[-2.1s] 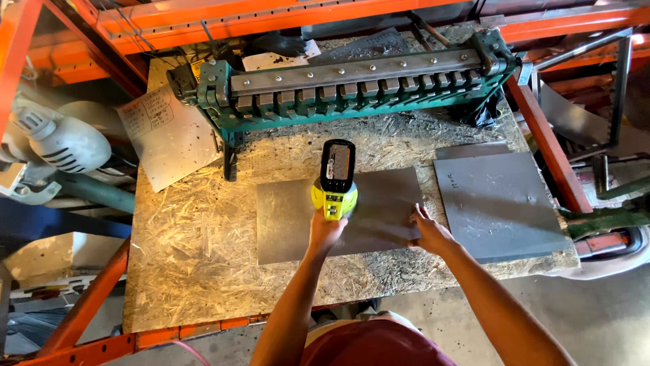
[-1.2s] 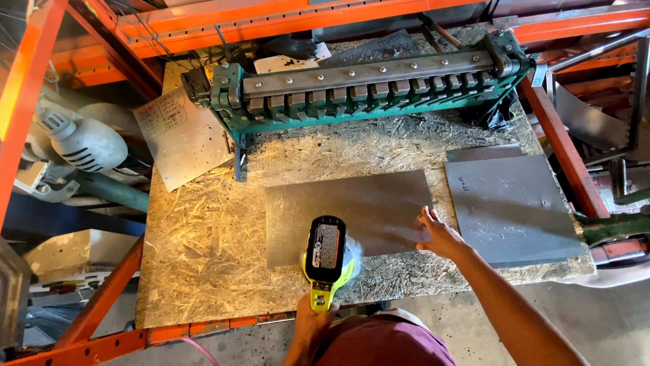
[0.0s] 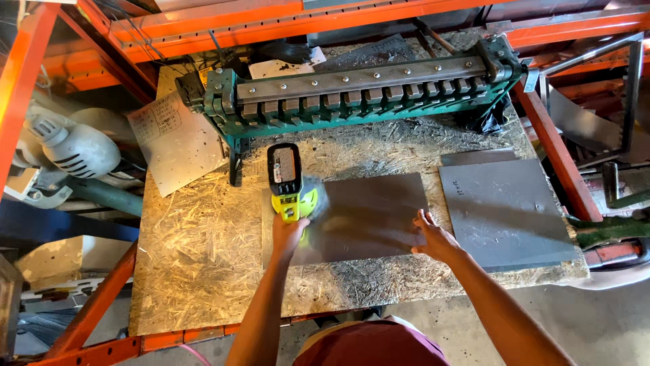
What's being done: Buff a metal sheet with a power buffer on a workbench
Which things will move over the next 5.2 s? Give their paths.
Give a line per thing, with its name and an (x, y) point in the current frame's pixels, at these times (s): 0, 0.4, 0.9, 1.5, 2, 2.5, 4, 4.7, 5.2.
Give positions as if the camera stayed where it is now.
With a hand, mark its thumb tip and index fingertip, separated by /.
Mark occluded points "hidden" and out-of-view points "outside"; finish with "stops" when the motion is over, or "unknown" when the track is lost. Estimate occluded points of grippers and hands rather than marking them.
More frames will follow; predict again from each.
yellow-green cordless power buffer: (290, 186) (291, 225) (286, 270) (261, 225) (253, 186) (265, 223) (307, 216) (314, 208) (318, 220)
left hand: (312, 222)/(306, 216) (305, 267)/(299, 267) (302, 315)/(295, 317) (279, 262)/(275, 263) (276, 220)/(269, 214) (280, 261)/(279, 261) (316, 236)/(316, 261) (306, 230)/(316, 249) (311, 246)/(318, 263)

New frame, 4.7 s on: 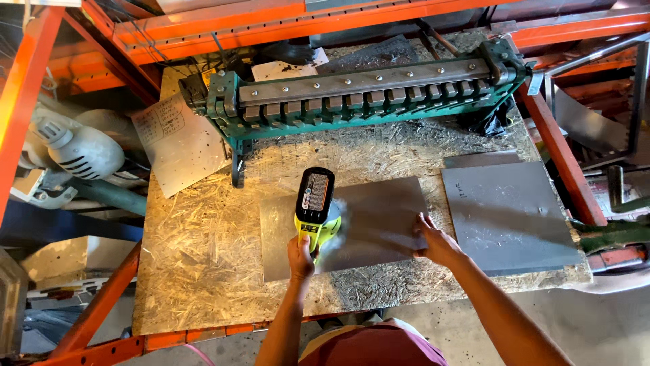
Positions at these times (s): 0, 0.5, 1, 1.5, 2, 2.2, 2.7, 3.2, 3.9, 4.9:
yellow-green cordless power buffer: (316, 210) (320, 222) (324, 231) (321, 229) (324, 232) (322, 232) (321, 232) (321, 232) (321, 230) (342, 192)
left hand: (308, 233)/(318, 251) (313, 249)/(320, 266) (321, 261)/(326, 271) (334, 258)/(331, 263) (345, 265)/(339, 270) (347, 265)/(343, 270) (296, 285)/(281, 250) (294, 279)/(281, 221) (303, 281)/(281, 221) (289, 269)/(283, 220)
right hand: (413, 254)/(418, 210) (409, 255)/(415, 211) (409, 256)/(420, 213) (412, 256)/(413, 232) (350, 268)/(343, 258) (331, 279)/(331, 262) (318, 273)/(325, 272) (321, 266)/(325, 275) (323, 268)/(319, 268) (329, 229)/(338, 228)

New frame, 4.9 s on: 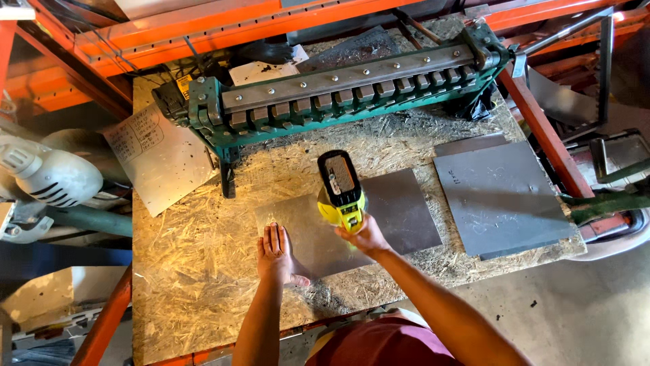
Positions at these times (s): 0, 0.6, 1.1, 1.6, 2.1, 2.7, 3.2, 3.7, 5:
yellow-green cordless power buffer: (341, 192) (370, 218) (384, 238) (385, 209) (392, 178) (419, 209) (438, 226) (415, 199) (428, 223)
left hand: (294, 276)/(282, 227) (307, 288)/(281, 227) (320, 268)/(278, 225) (319, 272)/(279, 224) (319, 270)/(278, 224) (313, 270)/(275, 225) (316, 273)/(274, 227) (303, 267)/(275, 224) (315, 273)/(273, 227)
right hand: (333, 231)/(342, 229) (364, 261)/(373, 257) (380, 280)/(384, 277) (376, 250)/(387, 246) (378, 214)/(386, 215) (410, 251)/(416, 252) (424, 270)/(431, 272) (406, 237)/(413, 240) (418, 267)/(426, 268)

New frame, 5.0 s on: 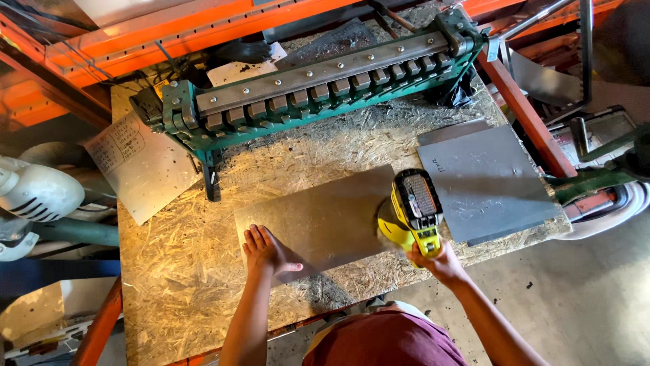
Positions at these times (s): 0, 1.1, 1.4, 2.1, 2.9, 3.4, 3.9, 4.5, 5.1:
yellow-green cordless power buffer: (412, 213) (392, 184) (386, 168) (397, 197) (399, 226) (371, 195) (368, 167) (382, 204) (396, 231)
left hand: (306, 271)/(261, 227) (305, 271)/(262, 227) (305, 271)/(263, 227) (294, 268)/(262, 226) (303, 273)/(264, 226) (304, 273)/(266, 226) (308, 270)/(266, 226) (292, 261)/(267, 224) (307, 270)/(265, 225)
right hand: (405, 257)/(413, 258) (384, 226)/(393, 225) (376, 208)/(385, 206) (390, 241)/(399, 241) (396, 271)/(402, 269) (367, 237)/(376, 237) (357, 207)/(367, 201) (378, 249)/(387, 247) (391, 275)/(399, 276)

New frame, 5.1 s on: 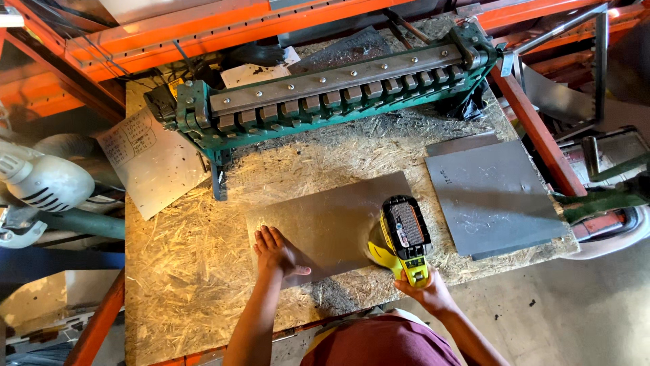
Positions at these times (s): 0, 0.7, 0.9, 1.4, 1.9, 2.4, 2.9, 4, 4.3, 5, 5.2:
yellow-green cordless power buffer: (401, 240) (361, 195) (353, 192) (351, 191) (359, 236) (338, 225) (331, 188) (373, 242) (378, 216) (361, 182) (365, 192)
left hand: (309, 274)/(270, 227) (312, 275)/(272, 228) (312, 275)/(273, 227) (294, 279)/(275, 226) (293, 280)/(273, 225) (285, 264)/(276, 226) (295, 279)/(276, 226) (293, 280)/(276, 225) (280, 265)/(277, 225) (297, 278)/(278, 226) (288, 259)/(278, 225)
right hand: (394, 285)/(403, 286) (355, 238)/(364, 235) (346, 234)/(356, 233) (341, 235)/(352, 228) (359, 281)/(363, 275) (339, 270)/(344, 266) (326, 230)/(335, 224) (372, 285)/(379, 284) (372, 261)/(380, 257) (347, 218)/(357, 218) (355, 233)/(365, 233)

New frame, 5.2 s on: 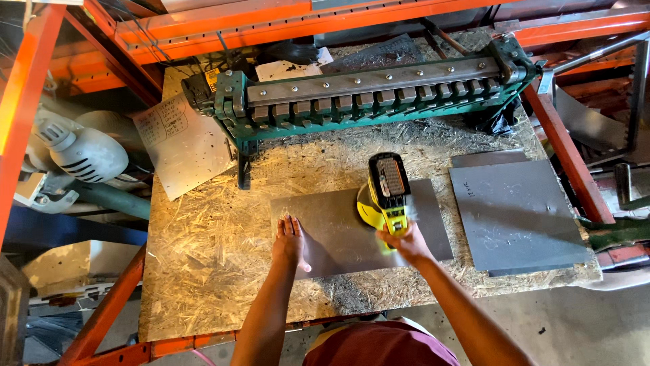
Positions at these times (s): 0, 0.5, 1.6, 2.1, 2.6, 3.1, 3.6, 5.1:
yellow-green cordless power buffer: (386, 195) (415, 237) (407, 180) (422, 196) (436, 240) (428, 232) (419, 184) (439, 239)
left hand: (301, 254)/(296, 219) (307, 275)/(293, 219) (296, 246)/(296, 219) (293, 249)/(294, 220) (303, 276)/(291, 220) (305, 276)/(292, 221) (307, 275)/(292, 221) (301, 277)/(288, 222)
right hand: (372, 235)/(381, 236) (405, 281)/(409, 282) (389, 216)/(399, 215) (404, 236)/(414, 236) (424, 284)/(429, 285) (418, 275)/(422, 276) (407, 222)/(412, 220) (423, 275)/(431, 275)

